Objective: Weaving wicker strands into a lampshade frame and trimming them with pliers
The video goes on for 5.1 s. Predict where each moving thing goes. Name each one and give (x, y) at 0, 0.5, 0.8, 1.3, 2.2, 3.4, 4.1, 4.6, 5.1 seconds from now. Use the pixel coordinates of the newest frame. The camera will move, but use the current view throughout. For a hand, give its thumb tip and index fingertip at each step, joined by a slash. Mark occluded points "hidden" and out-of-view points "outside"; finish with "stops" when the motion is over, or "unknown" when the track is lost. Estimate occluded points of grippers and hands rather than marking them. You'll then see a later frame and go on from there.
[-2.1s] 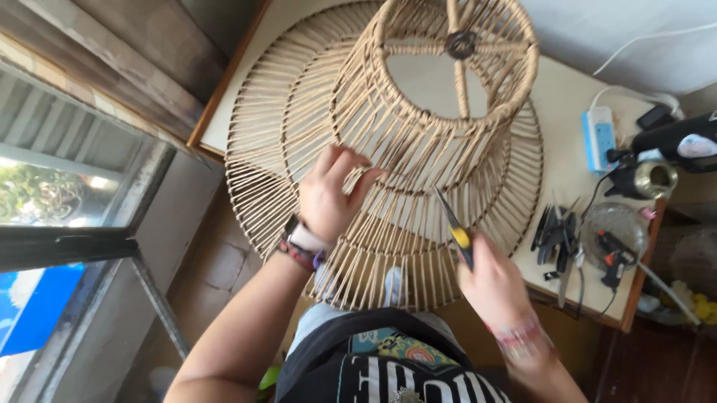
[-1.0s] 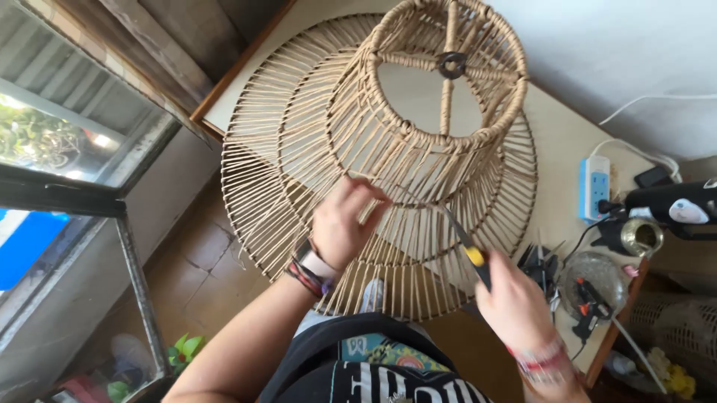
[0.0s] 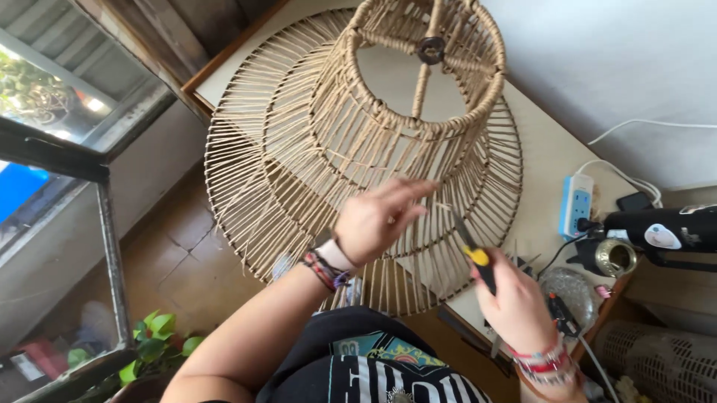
yellow and black needle-nose pliers: (476, 254) (441, 215) (503, 215) (492, 241) (369, 242) (377, 235) (386, 217) (429, 236) (395, 269)
long thin wicker strand: (387, 171) (381, 170) (427, 176) (443, 168) (354, 188) (346, 167) (355, 164) (382, 173) (395, 187)
left hand: (429, 208)/(433, 191) (405, 191)/(402, 196) (401, 184)/(399, 175) (455, 110)/(428, 111) (290, 107)/(321, 112) (350, 175)/(347, 175) (355, 171)/(351, 173) (341, 159)/(340, 160) (394, 286)/(414, 266)
right hand: (477, 282)/(477, 258) (455, 244)/(432, 228) (495, 237)/(500, 224) (486, 267)/(474, 247) (367, 266)/(359, 245) (362, 266)/(364, 247) (396, 252)/(375, 219) (419, 248)/(433, 235) (369, 299)/(391, 261)

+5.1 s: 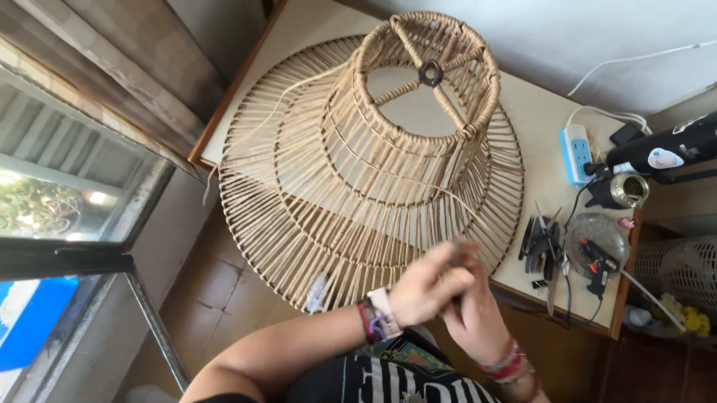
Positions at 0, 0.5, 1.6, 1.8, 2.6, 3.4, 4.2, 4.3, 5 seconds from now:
yellow and black needle-nose pliers: (458, 260) (361, 135) (345, 135) (342, 138) (326, 201) (327, 203) (332, 199) stops
long thin wicker strand: (431, 188) (409, 186) (396, 176) (451, 198) (445, 194) (453, 194) (460, 191) (402, 175) (427, 184)
left hand: (469, 274)/(475, 252) (346, 141)/(391, 122) (341, 155)/(383, 121) (328, 145)/(377, 119) (321, 207)/(343, 183) (319, 207)/(341, 186) (330, 201)/(344, 185) (324, 205)/(344, 183) (325, 205)/(345, 184)
right hand: (442, 294)/(450, 254) (432, 201)/(425, 190) (405, 194)/(413, 192) (542, 240)/(526, 240) (522, 228)/(518, 238) (531, 230)/(522, 237) (522, 228)/(526, 229) (445, 194)/(431, 190) (476, 210)/(483, 208)

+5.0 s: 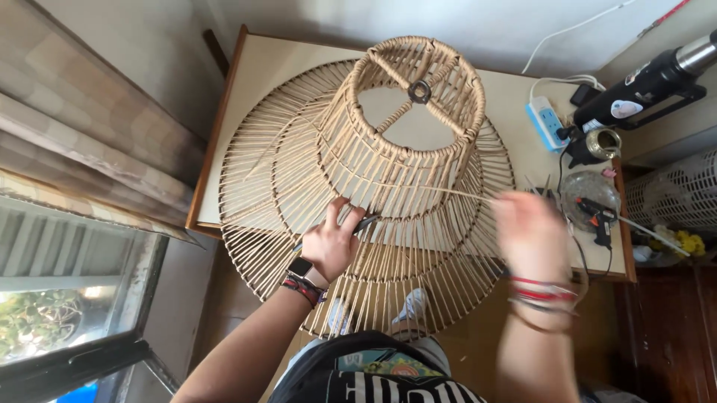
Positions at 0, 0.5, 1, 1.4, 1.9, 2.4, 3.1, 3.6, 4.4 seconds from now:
yellow and black needle-nose pliers: (354, 228) (355, 225) (354, 228) (353, 228) (352, 227) (296, 190) (325, 171) (337, 172) (310, 167)
long thin wicker strand: (443, 190) (405, 184) (455, 185) (463, 187) (439, 194) (400, 189) (404, 192) (411, 194) (413, 194)
left hand: (347, 236)/(361, 211) (346, 235)/(359, 211) (344, 233)/(361, 210) (345, 228)/(359, 212) (343, 234)/(355, 213) (313, 160)/(317, 157) (345, 175)/(343, 171) (351, 182)/(347, 170) (319, 151)/(338, 129)
right hand: (496, 203)/(501, 199) (415, 194)/(420, 198) (512, 194)/(511, 195) (515, 191)/(520, 199) (491, 215)/(497, 219) (431, 200)/(438, 195) (440, 199)/(440, 199) (450, 194)/(440, 212) (437, 198)/(447, 212)

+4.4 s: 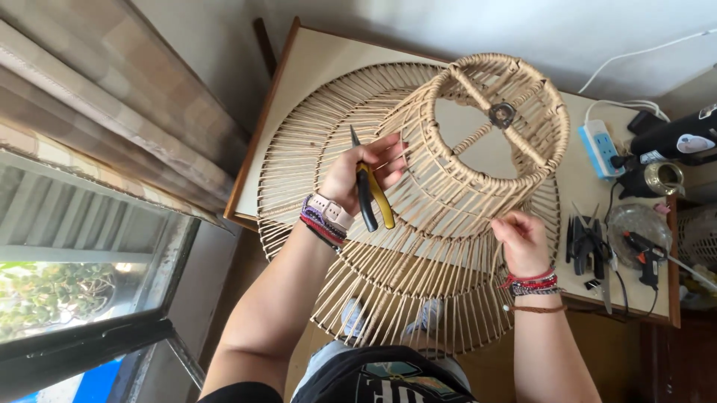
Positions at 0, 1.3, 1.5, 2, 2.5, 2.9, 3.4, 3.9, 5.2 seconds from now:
woven wicker lampshade: (428, 196) (428, 196) (428, 196) (428, 196) (428, 196) (428, 196) (428, 196) (428, 196) (452, 202)
yellow and black needle-nose pliers: (365, 175) (364, 172) (370, 176) (374, 172) (381, 194) (400, 159) (410, 242) (417, 243) (469, 182)
long thin wicker strand: (465, 213) (487, 215) (485, 219) (480, 220) (479, 222) (482, 214) (482, 216) (481, 210) (500, 198)
left hand: (377, 160)/(398, 138) (371, 159)/(392, 124) (383, 162)/(406, 133) (385, 160)/(415, 134) (392, 197)/(409, 169) (421, 155)/(419, 139) (416, 226)/(426, 183) (422, 233)/(424, 182) (502, 178)/(505, 168)
right hand: (491, 221)/(500, 236) (511, 226)/(514, 229) (515, 225)/(516, 232) (508, 228)/(507, 231) (503, 223)/(516, 243) (503, 222)/(511, 236) (495, 222)/(502, 238) (493, 211)/(493, 233) (522, 205)/(518, 205)

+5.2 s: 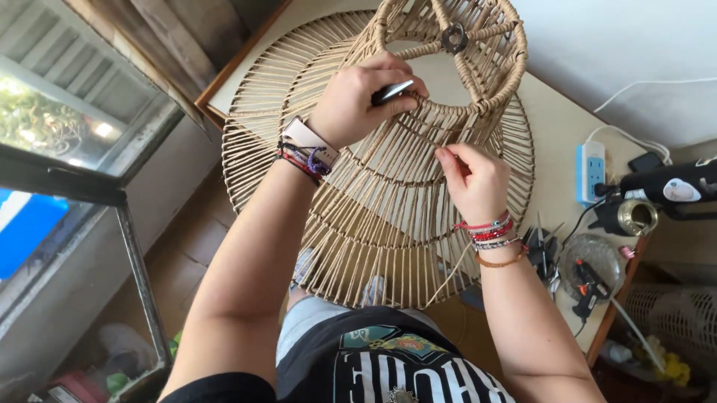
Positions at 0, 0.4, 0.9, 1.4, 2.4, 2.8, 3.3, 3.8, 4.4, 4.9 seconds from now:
woven wicker lampshade: (392, 143) (394, 145) (396, 152) (398, 130) stops
yellow and black needle-nose pliers: (384, 95) (324, 157) (319, 137) (320, 76) (289, 192) (232, 145) (307, 199) (290, 199) (195, 102) (221, 140)
long thin wicker strand: (426, 141) (436, 161) (428, 182) (397, 151) (351, 225) (323, 204) (333, 189) (335, 203) (408, 177) (360, 176)
left hand: (417, 101)/(423, 92) (342, 151)/(321, 122) (332, 132)/(330, 103) (328, 76)/(332, 59) (290, 195)/(334, 175) (246, 115)/(207, 151) (304, 194)/(316, 162) (294, 187)/(315, 194) (227, 102)/(218, 102) (280, 152)/(282, 144)
right hand: (438, 149)/(442, 155) (455, 174)/(481, 155) (452, 188)/(467, 175) (423, 170)/(438, 155) (377, 233)/(384, 245) (381, 230)/(381, 224) (340, 200)/(341, 200) (350, 202)/(351, 198) (431, 211)/(443, 209) (377, 190)/(383, 189)

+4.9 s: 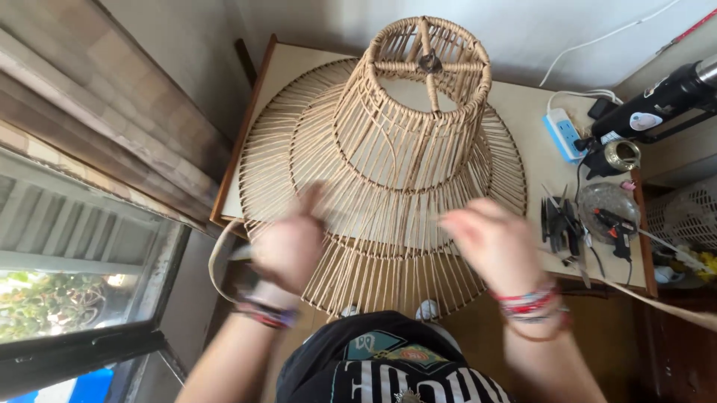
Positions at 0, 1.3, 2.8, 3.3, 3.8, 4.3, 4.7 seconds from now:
yellow and black needle-nose pliers: (280, 238) (390, 246) (465, 230) (427, 202) (427, 197) (427, 192) (498, 216)
long thin wicker strand: (414, 217) (364, 179) (424, 193) (395, 161) (395, 160) (397, 162) (460, 191)
left hand: (333, 226)/(331, 219) (350, 176)/(364, 177) (420, 185)/(422, 183) (388, 167)/(385, 172) (389, 168)/(384, 174) (393, 166)/(387, 170) (463, 189)/(459, 187)
right hand: (442, 222)/(445, 220) (406, 278)/(383, 269) (473, 246)/(471, 223) (440, 232)/(418, 212) (444, 225)/(418, 206) (446, 218)/(420, 204) (508, 232)/(500, 220)

